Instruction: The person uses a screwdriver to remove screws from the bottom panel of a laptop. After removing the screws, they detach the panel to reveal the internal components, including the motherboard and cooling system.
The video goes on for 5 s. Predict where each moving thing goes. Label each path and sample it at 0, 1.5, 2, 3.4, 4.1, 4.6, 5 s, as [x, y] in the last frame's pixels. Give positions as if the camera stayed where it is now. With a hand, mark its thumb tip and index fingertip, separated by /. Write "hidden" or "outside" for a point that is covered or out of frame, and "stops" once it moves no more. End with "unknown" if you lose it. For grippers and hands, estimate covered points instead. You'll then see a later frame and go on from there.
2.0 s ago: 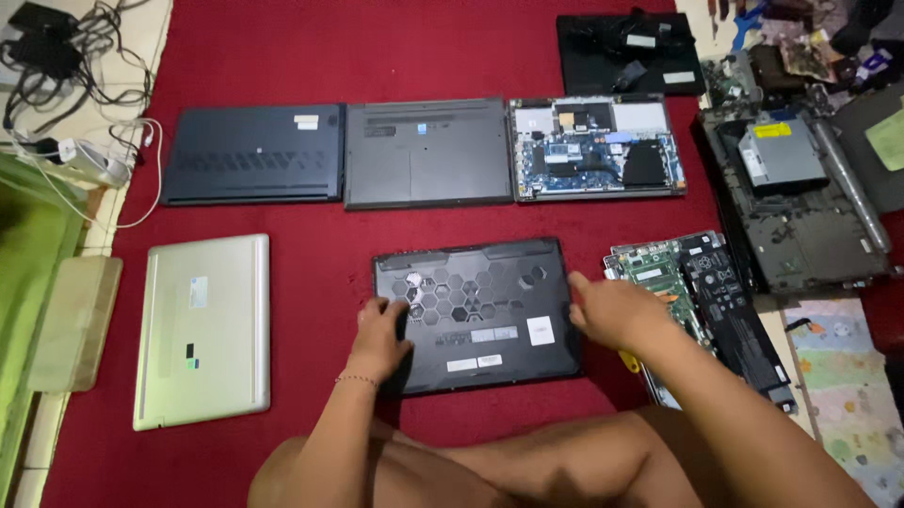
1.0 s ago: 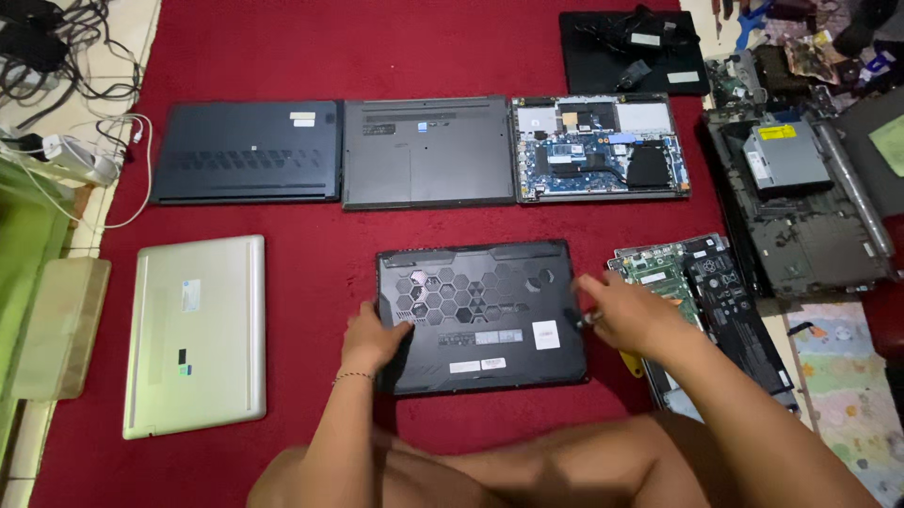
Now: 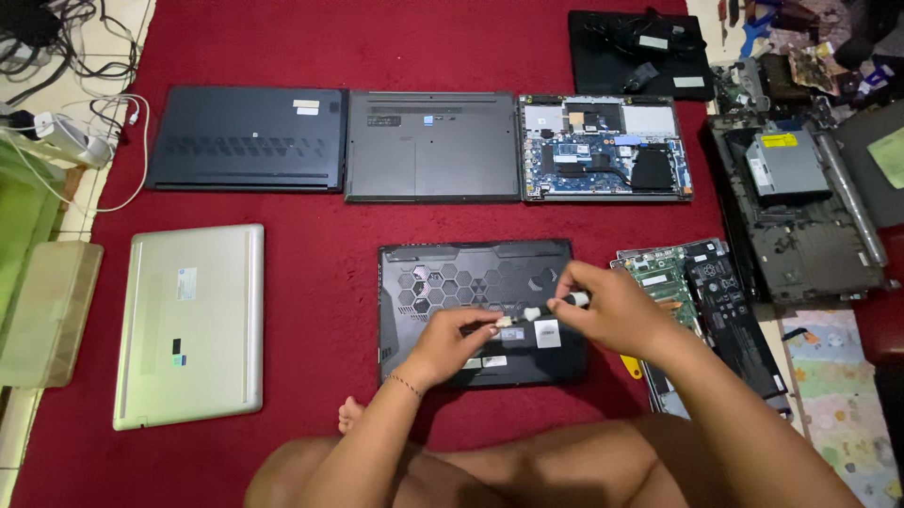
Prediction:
small screwdriver: [548, 306] [503, 309] [496, 308] [477, 316] [477, 299] stops
left hand: [493, 333]/[503, 314] [359, 304]/[358, 300] [359, 302]/[356, 298] [392, 339]/[383, 318] [372, 331]/[364, 326] [401, 333]/[399, 321] [415, 337]/[417, 315]
right hand: [564, 309]/[567, 302] [517, 319]/[513, 309] [511, 311]/[508, 304] [485, 311]/[477, 299] [478, 304]/[486, 277] [480, 317]/[474, 284] [491, 307]/[488, 295]

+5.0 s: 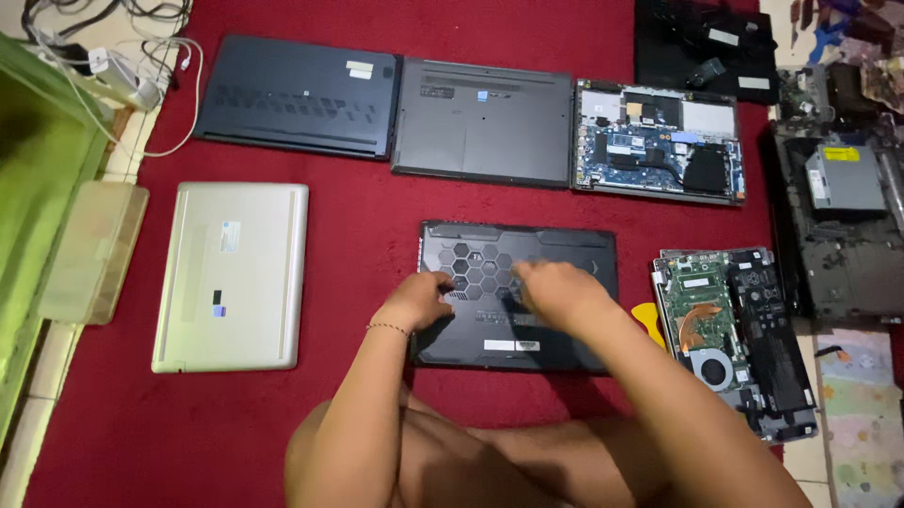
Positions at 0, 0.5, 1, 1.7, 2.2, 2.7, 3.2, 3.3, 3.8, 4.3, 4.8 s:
small screwdriver: [517, 286] [520, 285] [522, 287] [533, 276] [474, 282] [444, 300] hidden hidden hidden hidden hidden
left hand: [451, 314]/[453, 293] [455, 307]/[459, 278] [457, 304]/[463, 274] [487, 301]/[496, 285] [403, 262]/[406, 262] [395, 273]/[400, 276] [411, 289]/[412, 293] [410, 298]/[413, 302] [397, 308]/[406, 306] [395, 295]/[393, 294] [410, 295]/[410, 304]
right hand: [537, 293]/[533, 280] [526, 286]/[528, 269] [530, 298]/[523, 269] [543, 279]/[554, 272] [481, 286]/[488, 274] [447, 302]/[457, 294] [438, 294]/[441, 298] [436, 296]/[443, 305] [424, 297]/[414, 289] [419, 298]/[423, 282] [417, 314]/[409, 293]

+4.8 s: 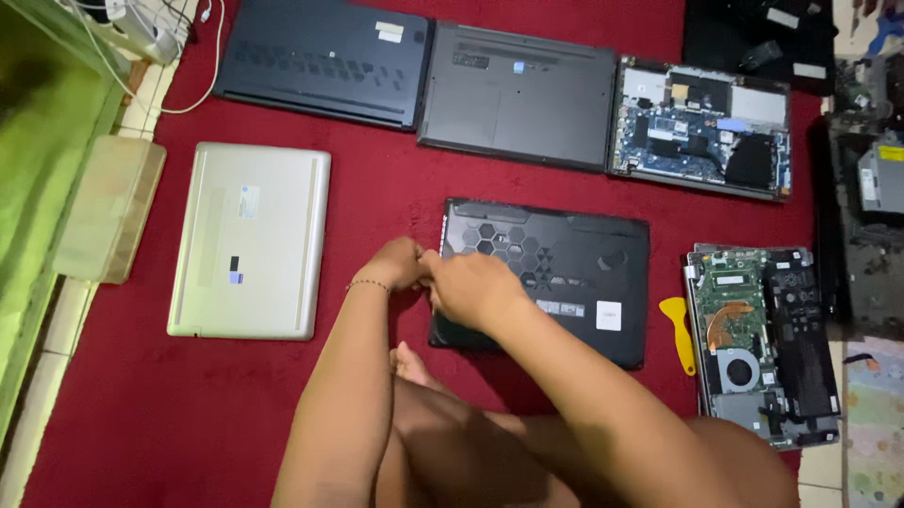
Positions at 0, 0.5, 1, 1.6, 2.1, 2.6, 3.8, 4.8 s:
small screwdriver: hidden [439, 284] [443, 284] [455, 277] [457, 272] [461, 299] hidden hidden
left hand: [429, 274]/[428, 284] [419, 274]/[426, 273] [425, 270]/[418, 273] [429, 287]/[438, 279] [433, 292]/[446, 280] [425, 267]/[429, 255] [428, 253]/[434, 236] [429, 258]/[433, 243]
right hand: [441, 296]/[432, 273] [449, 300]/[438, 268] [464, 287]/[437, 262] [459, 266]/[467, 265] [463, 260]/[473, 261] [465, 298]/[478, 289] [445, 346]/[453, 353] [427, 354]/[433, 349]

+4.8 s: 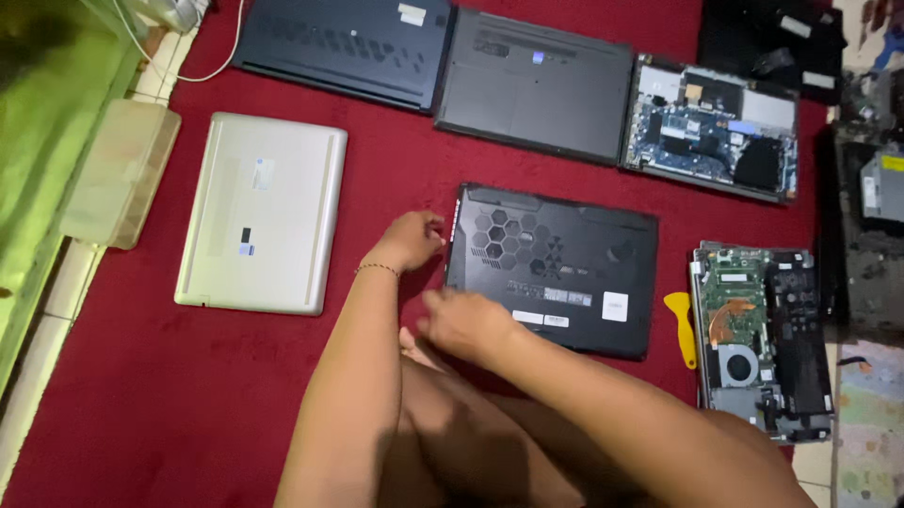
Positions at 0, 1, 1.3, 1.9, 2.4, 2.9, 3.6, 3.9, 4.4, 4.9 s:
small screwdriver: hidden hidden hidden hidden hidden hidden [470, 298] [501, 275] [543, 326] [541, 330]
left hand: [438, 242]/[442, 228] [446, 248]/[453, 236] [445, 255]/[451, 240] [441, 260]/[450, 243] [440, 257]/[447, 245] [423, 272]/[430, 263] [441, 291]/[452, 283] [449, 298]/[461, 288] [438, 248]/[431, 249] [434, 251]/[430, 253]
right hand: [434, 334]/[440, 330] [438, 324]/[430, 320] [431, 336]/[429, 318] [425, 342]/[431, 316] [432, 336]/[430, 310] [444, 317]/[437, 300] [472, 296]/[480, 291] [509, 275]/[518, 271] [542, 328]/[559, 326] [541, 328]/[554, 328]

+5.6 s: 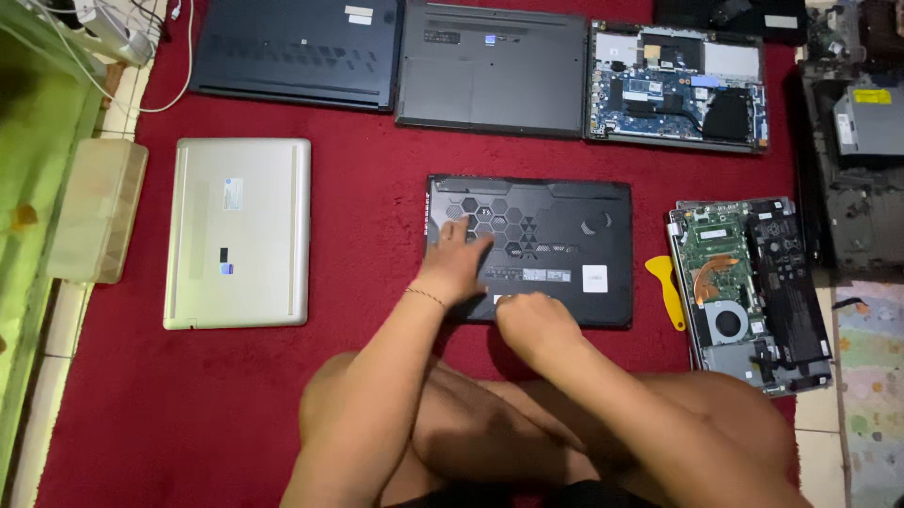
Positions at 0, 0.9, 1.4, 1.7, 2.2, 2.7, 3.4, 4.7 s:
small screwdriver: hidden hidden hidden hidden [491, 314] [490, 312] [491, 313] [526, 293]
left hand: [487, 288]/[491, 240] [470, 289]/[499, 251] [475, 303]/[497, 250] [476, 310]/[498, 251] [480, 304]/[497, 252] [479, 313]/[497, 250] [479, 313]/[497, 250] [494, 300]/[490, 299]
right hand: [514, 314]/[517, 319] [499, 323]/[482, 303] [497, 326]/[493, 304] [496, 323]/[493, 301] [512, 327]/[482, 302] [507, 315]/[497, 300] [515, 322]/[485, 306] [534, 295]/[542, 289]

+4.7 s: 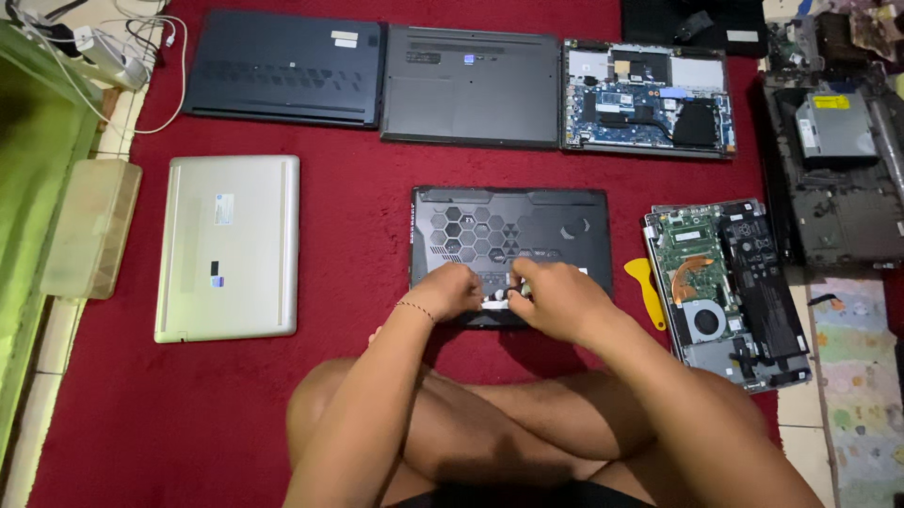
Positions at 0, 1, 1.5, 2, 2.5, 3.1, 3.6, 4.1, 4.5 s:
small screwdriver: [506, 294] [572, 315] [558, 317] hidden hidden [547, 310] stops
left hand: [479, 305]/[476, 304] [394, 253]/[393, 255] [456, 249]/[448, 232] [528, 332]/[535, 280] [555, 316]/[560, 308] [560, 332]/[572, 266] [557, 335]/[567, 272] [556, 331]/[573, 276] [559, 328]/[572, 282]
right hand: [513, 295]/[521, 289] [575, 318]/[582, 310] [563, 321]/[557, 309] [564, 316]/[547, 319] [552, 307]/[561, 296] [557, 318]/[557, 301] [561, 325]/[549, 303] [550, 328]/[549, 305] [550, 326]/[549, 303]

